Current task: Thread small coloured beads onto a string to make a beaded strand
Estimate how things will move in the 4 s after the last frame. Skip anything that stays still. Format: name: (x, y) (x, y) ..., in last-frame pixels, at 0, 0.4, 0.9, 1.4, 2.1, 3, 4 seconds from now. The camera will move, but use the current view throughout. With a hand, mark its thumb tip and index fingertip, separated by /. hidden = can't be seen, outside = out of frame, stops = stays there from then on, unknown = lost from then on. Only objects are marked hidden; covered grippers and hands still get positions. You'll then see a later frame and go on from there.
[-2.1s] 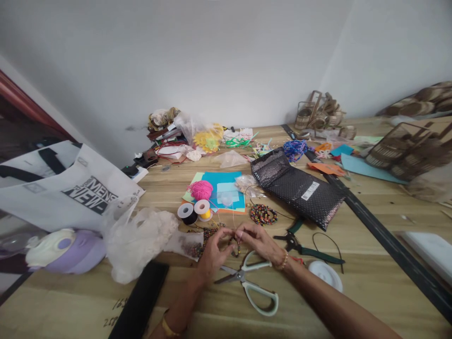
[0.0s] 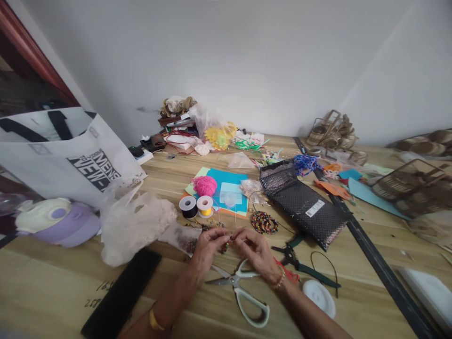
multicoloured beaded strand on a string: (225, 246) (230, 246) (232, 253) (235, 256) (235, 252) (236, 245) (232, 241)
left hand: (231, 238)/(229, 233) (230, 238)/(229, 244) (235, 241)/(230, 249) (239, 241)/(234, 252) (232, 236)/(229, 246) (229, 232)/(224, 236) (230, 239)/(233, 241)
right hand: (236, 240)/(234, 247) (243, 235)/(243, 245) (245, 229)/(246, 240) (244, 228)/(247, 245) (238, 239)/(241, 240) (249, 231)/(250, 238) (238, 237)/(239, 245)

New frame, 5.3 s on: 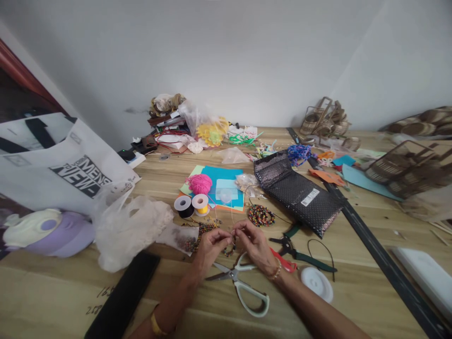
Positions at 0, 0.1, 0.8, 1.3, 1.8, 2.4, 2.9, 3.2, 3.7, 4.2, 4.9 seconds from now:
right hand: (237, 231)/(233, 232) (237, 231)/(233, 228) (233, 240)/(227, 240) (234, 239)/(225, 233) (234, 237)/(228, 240) (231, 240)/(230, 239) (230, 239)/(230, 243) stops

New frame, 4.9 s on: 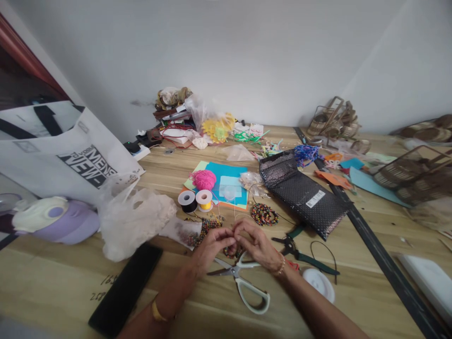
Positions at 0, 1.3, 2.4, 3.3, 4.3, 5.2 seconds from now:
left hand: (238, 240)/(238, 242) (232, 229)/(229, 237) (233, 233)/(229, 237) (237, 237)/(233, 240) (237, 240)/(232, 241) (234, 239)/(235, 239)

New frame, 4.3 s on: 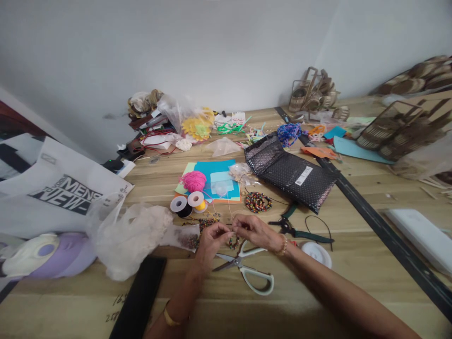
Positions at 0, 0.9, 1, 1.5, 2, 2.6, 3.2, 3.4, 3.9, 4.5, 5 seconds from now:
right hand: (233, 230)/(237, 235) (233, 231)/(233, 238) (233, 232)/(233, 237) (233, 228)/(234, 232) (232, 228)/(233, 231) (231, 233)/(225, 231) (230, 229)/(227, 231) (230, 229)/(228, 231) (232, 230)/(230, 232) stops

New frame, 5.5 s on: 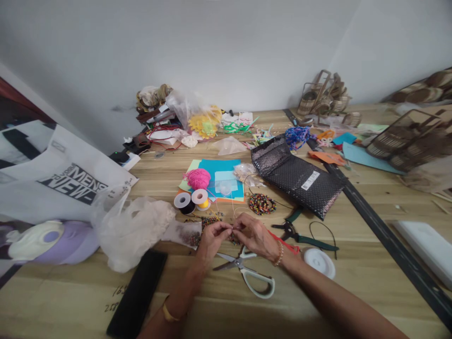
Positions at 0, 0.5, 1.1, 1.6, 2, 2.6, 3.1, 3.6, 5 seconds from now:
multicoloured beaded strand on a string: (234, 238) (238, 243) (236, 241) (234, 240) (237, 249) (230, 239) (228, 233) (228, 233) (234, 240)
left hand: (234, 230)/(233, 231) (235, 234)/(235, 232) (235, 231)/(231, 230) (235, 232)/(233, 232) (234, 233)/(232, 236) (231, 229)/(231, 233) (229, 225)/(227, 230) (226, 225)/(225, 231) (230, 232)/(233, 233)

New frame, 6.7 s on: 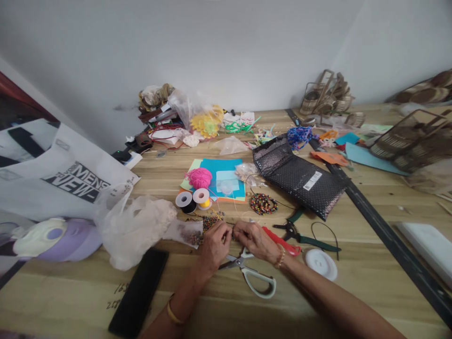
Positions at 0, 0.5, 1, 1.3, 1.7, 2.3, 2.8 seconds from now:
multicoloured beaded strand on a string: (232, 231) (226, 223) (223, 225) (232, 227) (238, 222) (234, 223) (234, 223)
left hand: (229, 229)/(230, 239) (223, 218)/(224, 223) (225, 217)/(224, 223) (232, 222)/(233, 228) (234, 223)/(236, 229) (230, 225)/(233, 232) (231, 225)/(234, 230)
right hand: (236, 233)/(238, 242) (240, 223)/(241, 231) (253, 214)/(251, 217) (239, 225)/(238, 227) (241, 223)/(242, 230) (236, 226)/(239, 233) (237, 225)/(236, 231)

